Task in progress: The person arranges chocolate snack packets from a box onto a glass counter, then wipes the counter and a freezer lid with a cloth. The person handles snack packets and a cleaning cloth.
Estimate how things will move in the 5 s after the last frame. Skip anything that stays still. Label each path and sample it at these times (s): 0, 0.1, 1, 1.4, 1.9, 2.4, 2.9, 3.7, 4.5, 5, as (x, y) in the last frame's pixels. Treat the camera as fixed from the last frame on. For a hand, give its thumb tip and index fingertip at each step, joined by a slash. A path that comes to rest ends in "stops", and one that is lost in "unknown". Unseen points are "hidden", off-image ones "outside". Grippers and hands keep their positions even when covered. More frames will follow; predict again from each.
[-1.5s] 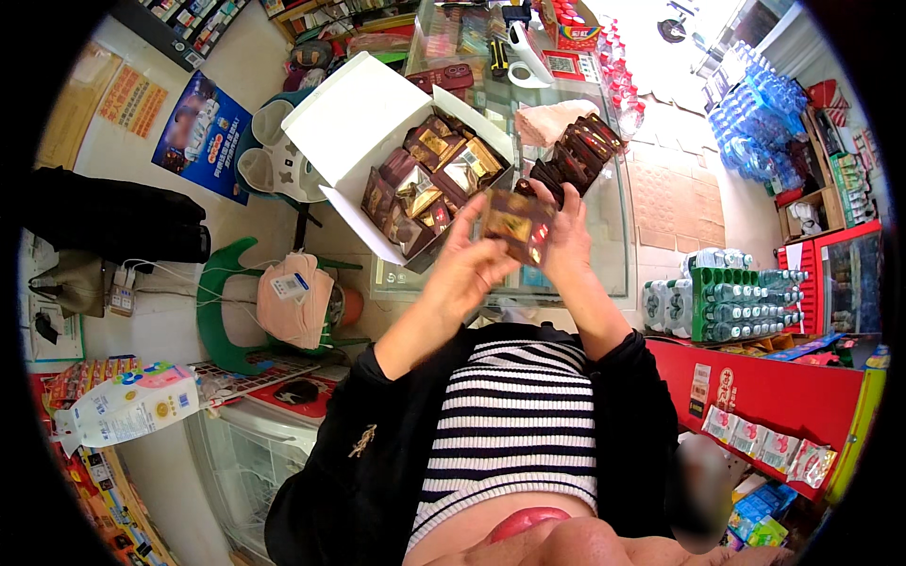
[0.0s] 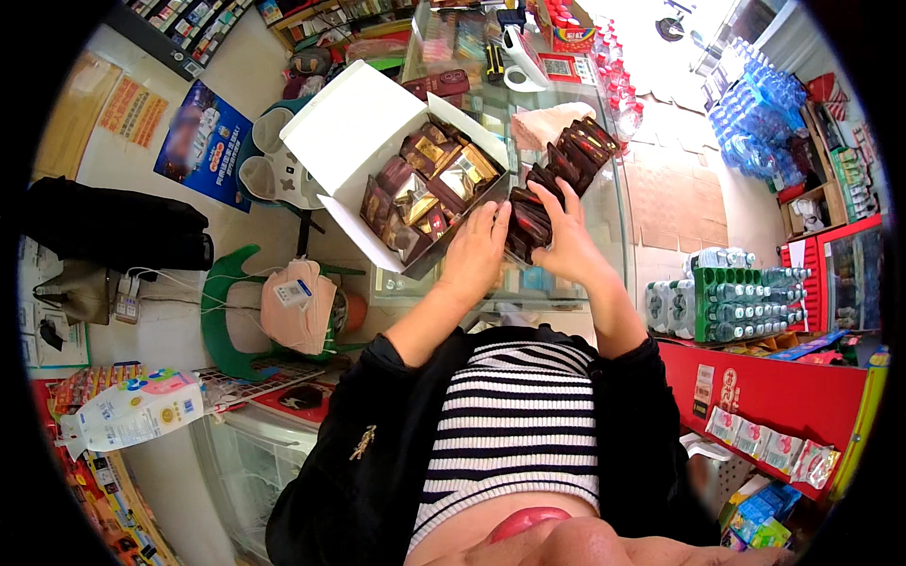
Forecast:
clear plastic tray: (440, 41) (440, 41) (432, 31) (449, 36) (471, 29) (517, 58) (469, 28) (456, 43) (444, 43) (444, 43)
left hand: (492, 246)/(503, 202) (491, 246)/(501, 197) (431, 97)/(435, 68) (435, 106)/(434, 75) (455, 75)/(473, 34) (480, 91)/(510, 49) (451, 85)/(471, 48) (443, 118)/(450, 79) (414, 115)/(414, 87) (469, 200)/(451, 174)
right hand: (539, 249)/(532, 184) (535, 254)/(534, 186) (567, 227)/(577, 180) (565, 197)/(579, 158) (573, 111)/(551, 111) (605, 98)/(568, 85) (640, 150)/(624, 129) (670, 224)/(661, 201) (633, 241)/(627, 221) (524, 231)/(516, 210)

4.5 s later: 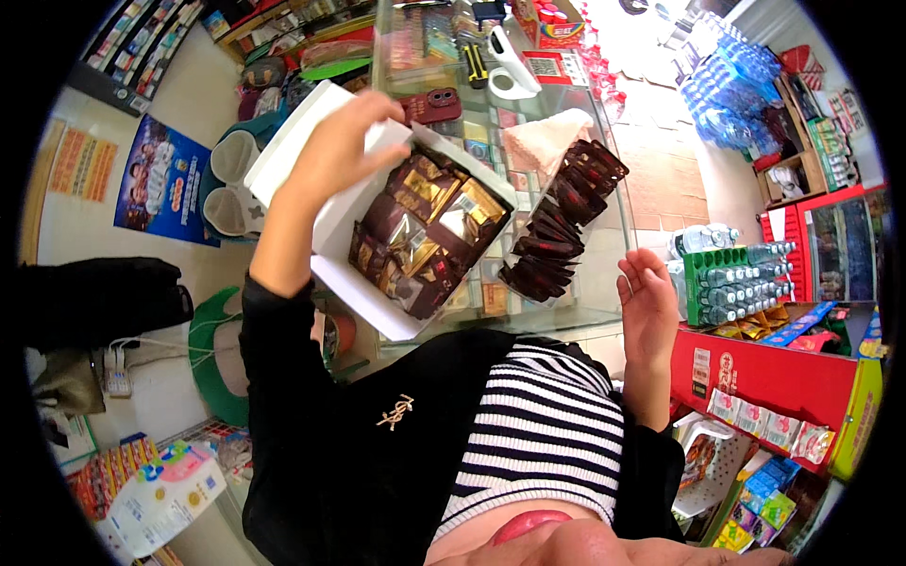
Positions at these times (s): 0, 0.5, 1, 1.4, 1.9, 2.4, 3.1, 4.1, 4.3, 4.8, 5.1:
brown and gold snack packet: (473, 212) (467, 212) (520, 279) (523, 273) (551, 282) (564, 209) hidden hidden hidden hidden hidden
brown and gold snack packet: hidden hidden hidden hidden hidden (419, 194) (432, 183) (591, 192) (578, 195) hidden hidden
left hand: (398, 151)/(395, 116) (466, 235)/(443, 207) (492, 309)/(505, 297) (488, 294)/(508, 284) (502, 312)/(536, 296) (410, 271)/(408, 241) (433, 215)/(418, 173) (431, 251)/(440, 233) (412, 249)/(414, 231) (384, 218)/(375, 202) (440, 221)/(422, 198)
right hand: (648, 275)/(639, 252) (540, 279)/(531, 259) (555, 265)/(521, 259) (539, 278)/(529, 258) (556, 283)/(557, 271) (570, 211)/(574, 204) (564, 224)/(572, 208) (596, 190)/(606, 181) (580, 198)/(590, 190) (574, 199)/(581, 195) (573, 203)/(578, 196)

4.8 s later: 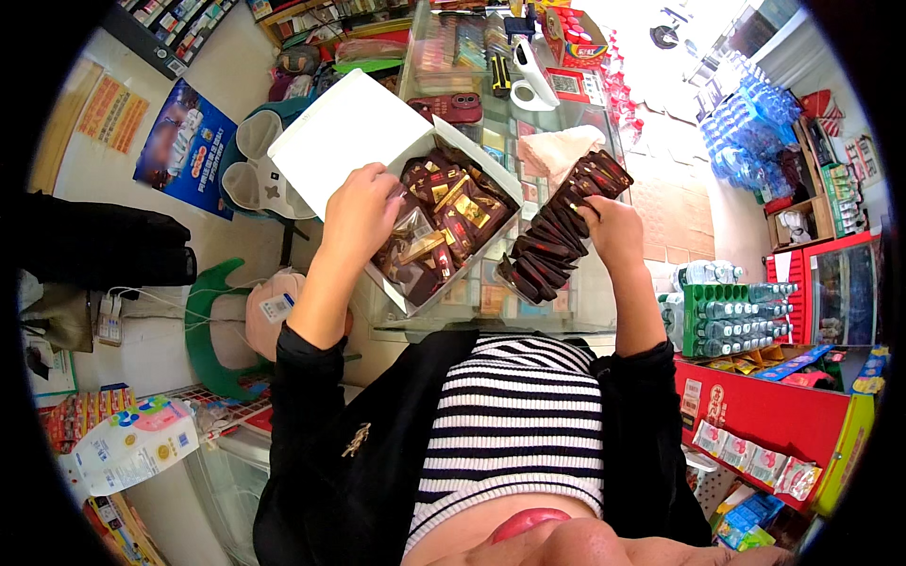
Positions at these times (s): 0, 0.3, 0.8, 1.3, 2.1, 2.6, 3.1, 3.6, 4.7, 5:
brown and gold snack packet: (433, 181) (449, 184) (463, 176) (603, 207) (535, 264) (537, 259) hidden hidden hidden hidden
brown and gold snack packet: hidden hidden hidden hidden (467, 203) (466, 204) (513, 213) (573, 229) (551, 261) (539, 259)
left hand: (399, 201)/(393, 184) (451, 214)/(437, 190) (436, 182)/(428, 176) (496, 274)/(486, 256) (505, 288)/(514, 265) (443, 231)/(458, 212) (482, 211)/(477, 208) (526, 231)/(521, 212) (527, 268)/(546, 232) (455, 202)/(453, 165)
right hand: (582, 209)/(589, 208) (581, 214)/(586, 209) (568, 228)/(571, 210) (602, 222)/(599, 220) (547, 270)/(559, 267) (562, 257)/(563, 248) (550, 257)/(563, 212) (567, 256)/(589, 256) (557, 265)/(558, 258) (556, 264)/(557, 259)

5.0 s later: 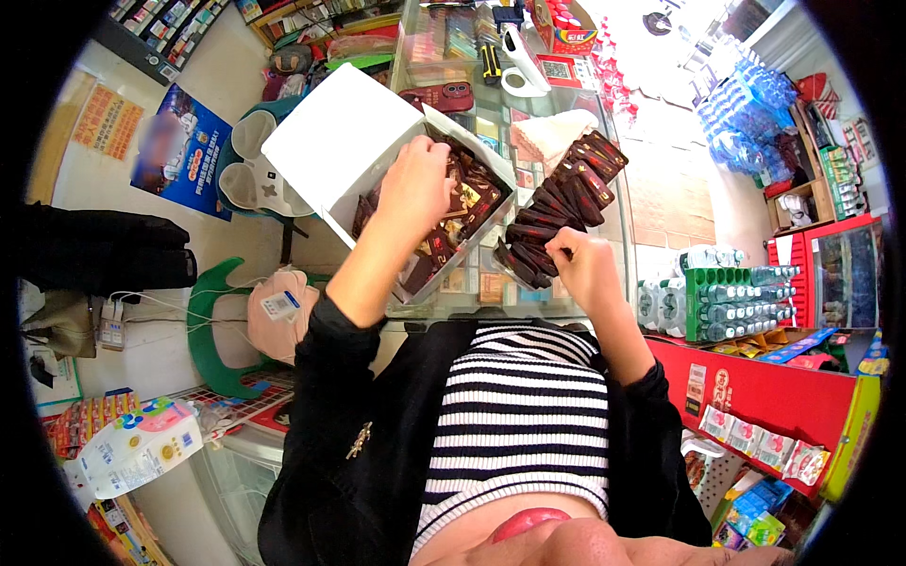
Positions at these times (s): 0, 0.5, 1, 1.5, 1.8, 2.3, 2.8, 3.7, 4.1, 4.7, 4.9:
brown and gold snack packet: (453, 173) (471, 184) (631, 181) (578, 201) (572, 201) hidden hidden hidden hidden hidden hidden
left hand: (447, 189)/(444, 153) (455, 189)/(463, 172) (578, 220)/(590, 174) (564, 236)/(556, 180) (502, 197)/(491, 140) (490, 213)/(483, 175) (545, 247)/(559, 190) (555, 199)/(554, 200) (550, 191)/(565, 183) (486, 242)/(490, 212) (513, 281)/(524, 249)
right hand: (552, 247)/(552, 242) (556, 243)/(565, 221) (620, 194)/(626, 191) (578, 214)/(581, 209) (586, 216)/(594, 188) (577, 205)/(578, 185) (581, 198)/(588, 179) (586, 168)/(589, 158) (585, 167)/(585, 151) (540, 243)/(534, 224) (547, 239)/(544, 224)

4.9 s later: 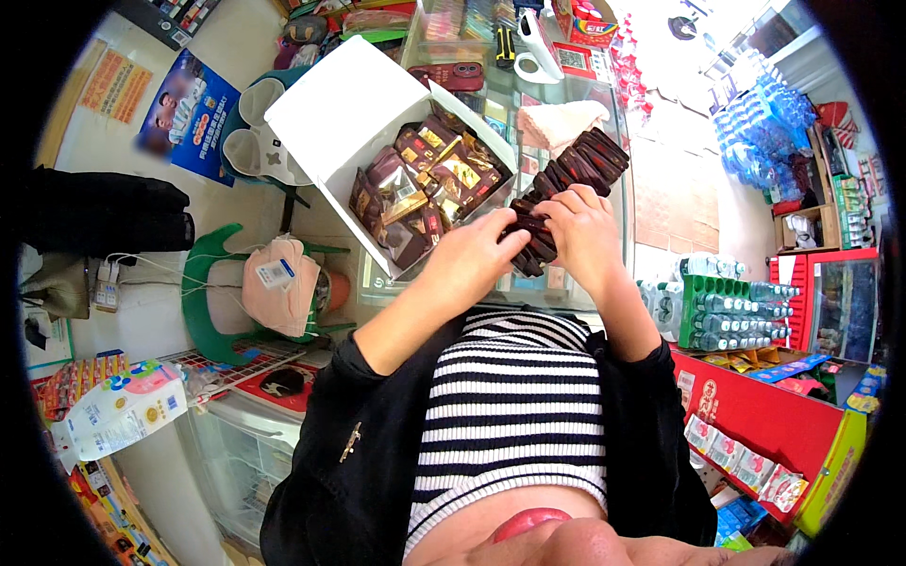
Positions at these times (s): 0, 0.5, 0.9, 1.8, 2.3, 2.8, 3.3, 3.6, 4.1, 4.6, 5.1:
brown and gold snack packet: hidden hidden hidden (534, 154) (633, 229) (573, 261) (550, 261) (550, 251) (530, 232) (530, 241) (529, 242)
left hand: (506, 266)/(520, 235) (508, 263)/(515, 246) (519, 265)/(527, 240) (519, 269)/(523, 250) (513, 267)/(521, 245) (512, 269)/(522, 245) (525, 272)/(528, 243) (527, 268)/(524, 239) (522, 270)/(514, 233) (513, 265)/(514, 211) (516, 266)/(520, 219)
right hand: (545, 227)/(544, 211) (555, 220)/(563, 222) (521, 191)/(515, 177) (564, 150)/(522, 157) (664, 228)/(610, 207) (585, 255)/(583, 261) (530, 257)/(548, 258) (530, 224)/(524, 223) (535, 254)/(541, 239) (542, 253)/(547, 255) (545, 248)/(544, 249)

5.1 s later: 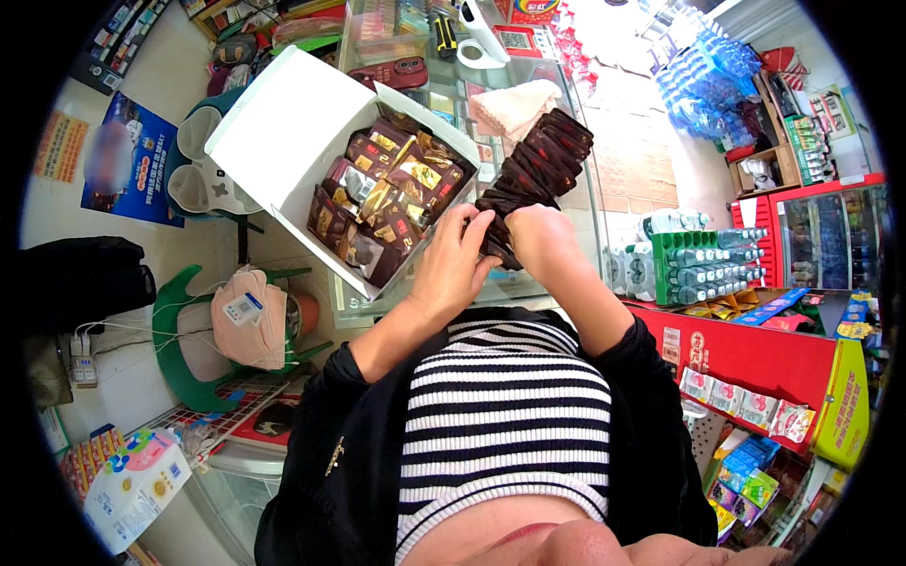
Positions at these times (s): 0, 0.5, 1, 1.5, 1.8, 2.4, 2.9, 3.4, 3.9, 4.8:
brown and gold snack packet: hidden hidden hidden (396, 210) (530, 174) (511, 225) (520, 227) hidden hidden hidden
brown and gold snack packet: hidden hidden hidden hidden hidden hidden (386, 205) (382, 205) (354, 185) (513, 230)
left hand: (492, 261)/(490, 213) (499, 264)/(504, 212) (502, 264)/(502, 220) (489, 261)/(496, 236) (492, 262)/(495, 236) (484, 263)/(492, 222) (488, 259)/(502, 213) (506, 264)/(527, 227) (505, 266)/(522, 237) (492, 261)/(511, 236)
right hand: (517, 237)/(516, 238) (521, 239)/(525, 241) (498, 200)/(499, 194) (399, 218)/(411, 193) (554, 184)/(554, 170) (529, 230)/(527, 230) (542, 239)/(543, 229) (385, 208)/(391, 202) (377, 186)/(391, 164) (533, 234)/(531, 234)

